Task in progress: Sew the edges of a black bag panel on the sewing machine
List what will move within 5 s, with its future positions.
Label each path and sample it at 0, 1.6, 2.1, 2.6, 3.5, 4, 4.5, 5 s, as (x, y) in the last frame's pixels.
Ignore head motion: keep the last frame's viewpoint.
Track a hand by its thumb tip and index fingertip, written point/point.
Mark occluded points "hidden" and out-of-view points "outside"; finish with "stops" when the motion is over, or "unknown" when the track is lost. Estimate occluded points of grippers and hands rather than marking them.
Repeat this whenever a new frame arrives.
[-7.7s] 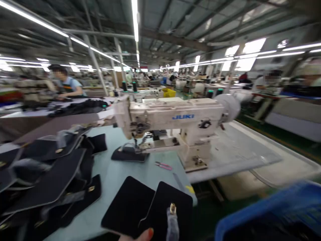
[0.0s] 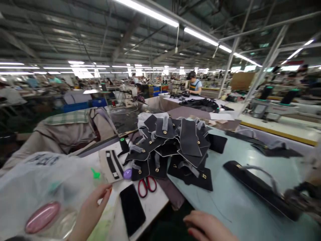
small notebook: (104, 218) hidden (270, 231) (254, 225) (254, 221) stops
black and clear pen: hidden hidden (318, 219) (318, 219) (310, 219) outside (292, 208) (279, 203)

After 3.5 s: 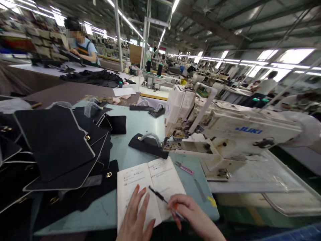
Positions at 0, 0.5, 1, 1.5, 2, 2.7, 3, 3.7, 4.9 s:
black and clear pen: (166, 202) (174, 206) (162, 175) (156, 177) (151, 177) (151, 178) (151, 178) (150, 178) (153, 179)
left hand: (147, 214)/(151, 195) (156, 212)/(158, 196) (148, 203)/(153, 187) (152, 201)/(155, 188) (156, 203)/(156, 191) (156, 203)/(156, 190) stops
right hand: (172, 206)/(166, 210) (169, 196)/(168, 205) (149, 169)/(151, 171) (150, 174)/(152, 180) (149, 175)/(151, 182) (150, 174)/(152, 181) stops

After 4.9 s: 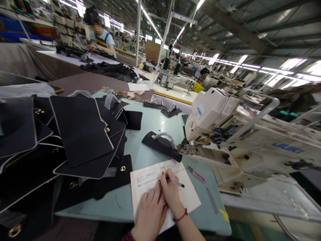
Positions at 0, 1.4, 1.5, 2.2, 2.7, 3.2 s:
small notebook: (164, 195) (164, 195) (164, 195) (161, 179) (158, 167) (140, 177)
black and clear pen: (174, 182) (177, 202) (180, 200) (167, 174) (159, 157) (163, 159)
left hand: (167, 205)/(167, 190) (156, 209)/(168, 188) (158, 199)/(169, 182) unknown
right hand: (164, 174)/(165, 182) (162, 199)/(164, 203) (170, 198)/(169, 200) unknown

